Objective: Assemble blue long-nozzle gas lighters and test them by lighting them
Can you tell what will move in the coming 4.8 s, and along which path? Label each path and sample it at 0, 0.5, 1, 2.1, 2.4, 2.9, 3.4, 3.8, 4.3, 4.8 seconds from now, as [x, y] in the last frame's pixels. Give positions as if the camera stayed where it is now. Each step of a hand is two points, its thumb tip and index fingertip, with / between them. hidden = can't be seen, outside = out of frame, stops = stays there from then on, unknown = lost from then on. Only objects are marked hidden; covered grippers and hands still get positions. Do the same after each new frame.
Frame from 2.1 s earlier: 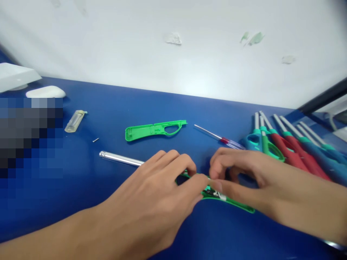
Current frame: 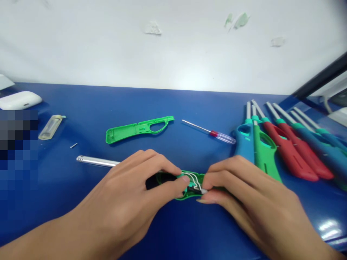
left hand: [163, 182]/[192, 185] [160, 180]/[190, 184] [180, 185]/[190, 186] [174, 188]/[187, 185] [172, 185]/[188, 183] [159, 181]/[184, 189] [181, 192]/[185, 191] [173, 190]/[184, 187] [174, 189]/[184, 168] [168, 191]/[174, 181]
right hand: [205, 194]/[203, 191] [202, 195]/[206, 195] [199, 192]/[206, 192] [196, 190]/[204, 191] [196, 189]/[205, 194] [193, 189]/[204, 190] [195, 185]/[207, 187] [195, 185]/[207, 184] [194, 209]/[180, 190] [199, 197]/[178, 192]

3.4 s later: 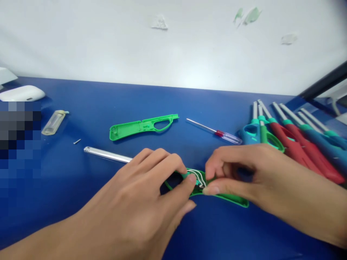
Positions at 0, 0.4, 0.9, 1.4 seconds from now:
left hand: [189, 192]/[191, 192] [180, 190]/[190, 187] [181, 189]/[192, 167] [175, 191]/[180, 181]
right hand: [201, 186]/[214, 188] [201, 186]/[213, 184] [201, 210]/[186, 190] [206, 198]/[184, 192]

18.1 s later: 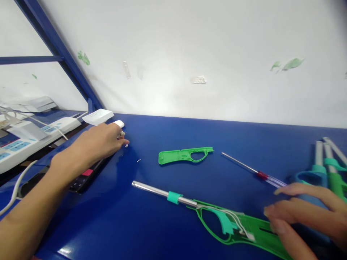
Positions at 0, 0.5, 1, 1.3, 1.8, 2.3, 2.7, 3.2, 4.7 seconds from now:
small clear gas tank: [121, 134] [133, 137] [208, 196] [221, 199] [241, 152] [235, 172] [233, 192] [230, 197] [224, 210]
left hand: [128, 142]/[120, 141] [139, 143]/[135, 146] [214, 198]/[211, 196] [222, 198]/[216, 197] [207, 174]/[202, 180] [207, 168]/[205, 172] [208, 179]/[210, 186] [208, 188]/[212, 197] [195, 202]/[208, 218]

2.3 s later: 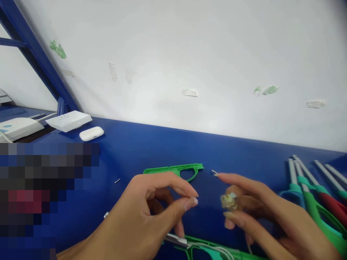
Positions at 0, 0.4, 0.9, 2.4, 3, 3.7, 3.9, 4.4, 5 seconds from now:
open green lighter body with metal nozzle: [203, 251] [203, 251] [203, 251] [203, 251] [203, 251] [213, 257] [214, 258] [216, 259] outside
small clear gas tank: [231, 201] [232, 232] [229, 240] outside [230, 246] outside outside outside outside
left hand: [202, 199]/[198, 201] [203, 213]/[205, 222] [202, 223]/[208, 237] [188, 250]/outside [182, 251]/[200, 245] [234, 242]/outside [241, 245]/outside [232, 242]/[244, 257] [228, 247]/outside
right hand: [226, 213]/[218, 180] [218, 232]/[212, 222] [221, 244]/[213, 229] outside/[214, 256] [227, 250]/[222, 240] outside outside outside outside

